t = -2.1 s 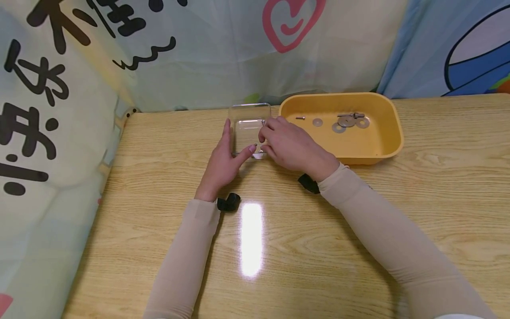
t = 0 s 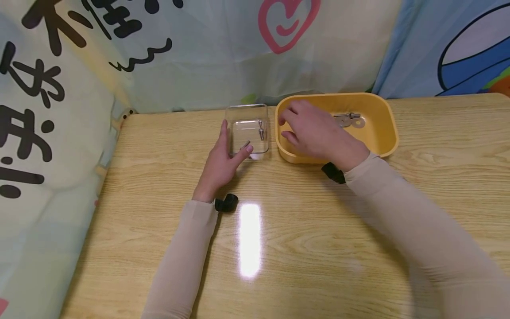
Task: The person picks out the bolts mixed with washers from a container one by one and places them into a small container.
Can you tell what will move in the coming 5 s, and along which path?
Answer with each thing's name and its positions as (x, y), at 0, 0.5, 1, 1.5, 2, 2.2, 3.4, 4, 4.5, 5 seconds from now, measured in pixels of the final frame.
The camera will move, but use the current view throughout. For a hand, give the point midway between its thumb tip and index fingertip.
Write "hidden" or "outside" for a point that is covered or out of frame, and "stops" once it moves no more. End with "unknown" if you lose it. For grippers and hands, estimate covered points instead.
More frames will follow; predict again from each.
right hand: (298, 132) (307, 129) (321, 120) (335, 113) (346, 108) (348, 107) (359, 126) (366, 124) (368, 124) (371, 124)

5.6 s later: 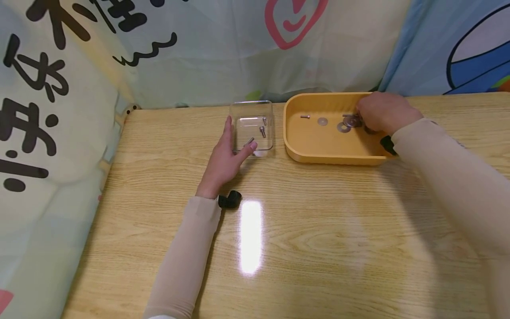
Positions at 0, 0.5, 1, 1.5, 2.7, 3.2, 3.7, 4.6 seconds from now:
short thick silver bolt: (359, 117) (361, 114) (363, 111) (359, 110) (346, 114) (337, 117) (327, 118) (301, 122)
right hand: (378, 124) (378, 125) (375, 118) (372, 116) (356, 121) (347, 123) (338, 124) (314, 127)

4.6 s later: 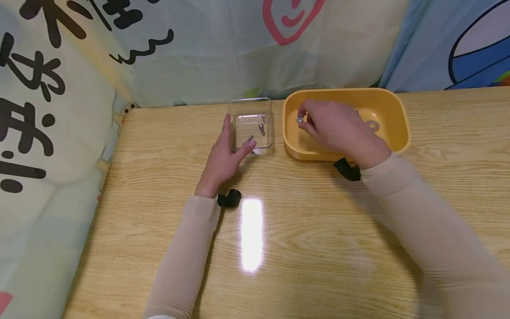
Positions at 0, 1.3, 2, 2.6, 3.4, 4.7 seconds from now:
short thick silver bolt: (300, 120) (266, 133) (265, 138) (265, 139) (262, 135) (262, 135)
right hand: (314, 124) (282, 136) (282, 142) (282, 143) (281, 143) (295, 134)

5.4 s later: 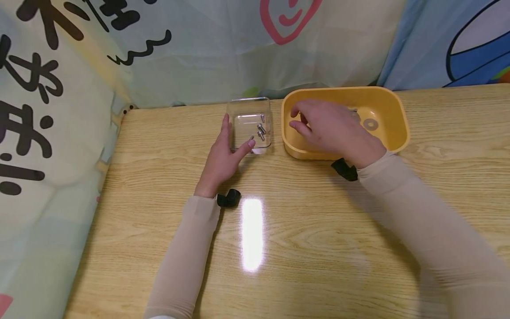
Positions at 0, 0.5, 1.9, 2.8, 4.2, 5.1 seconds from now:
right hand: (307, 126) (319, 117) (354, 96) (360, 102) (363, 121) (370, 123)

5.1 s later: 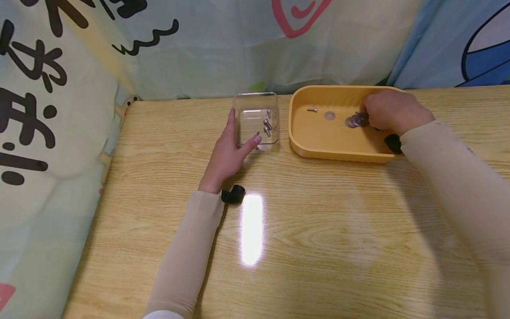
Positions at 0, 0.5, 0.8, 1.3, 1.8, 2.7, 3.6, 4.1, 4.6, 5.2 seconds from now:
long thin silver bolt: (362, 113) (362, 113) (363, 113) (363, 113) (361, 110) (353, 110) (344, 112) (336, 115) (325, 118) (312, 122)
right hand: (380, 121) (378, 122) (376, 124) (377, 123) (374, 122) (369, 114) (360, 118) (354, 121) (342, 123) (330, 127)

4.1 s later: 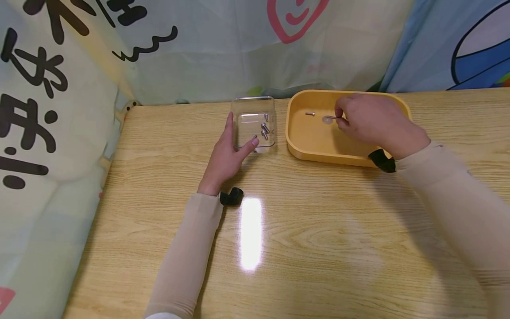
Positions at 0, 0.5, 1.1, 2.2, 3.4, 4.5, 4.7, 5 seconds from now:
long thin silver bolt: (332, 117) (322, 119) (309, 124) (282, 129) (262, 132) hidden hidden hidden
right hand: (350, 122) (339, 125) (327, 129) (302, 132) (283, 134) stops

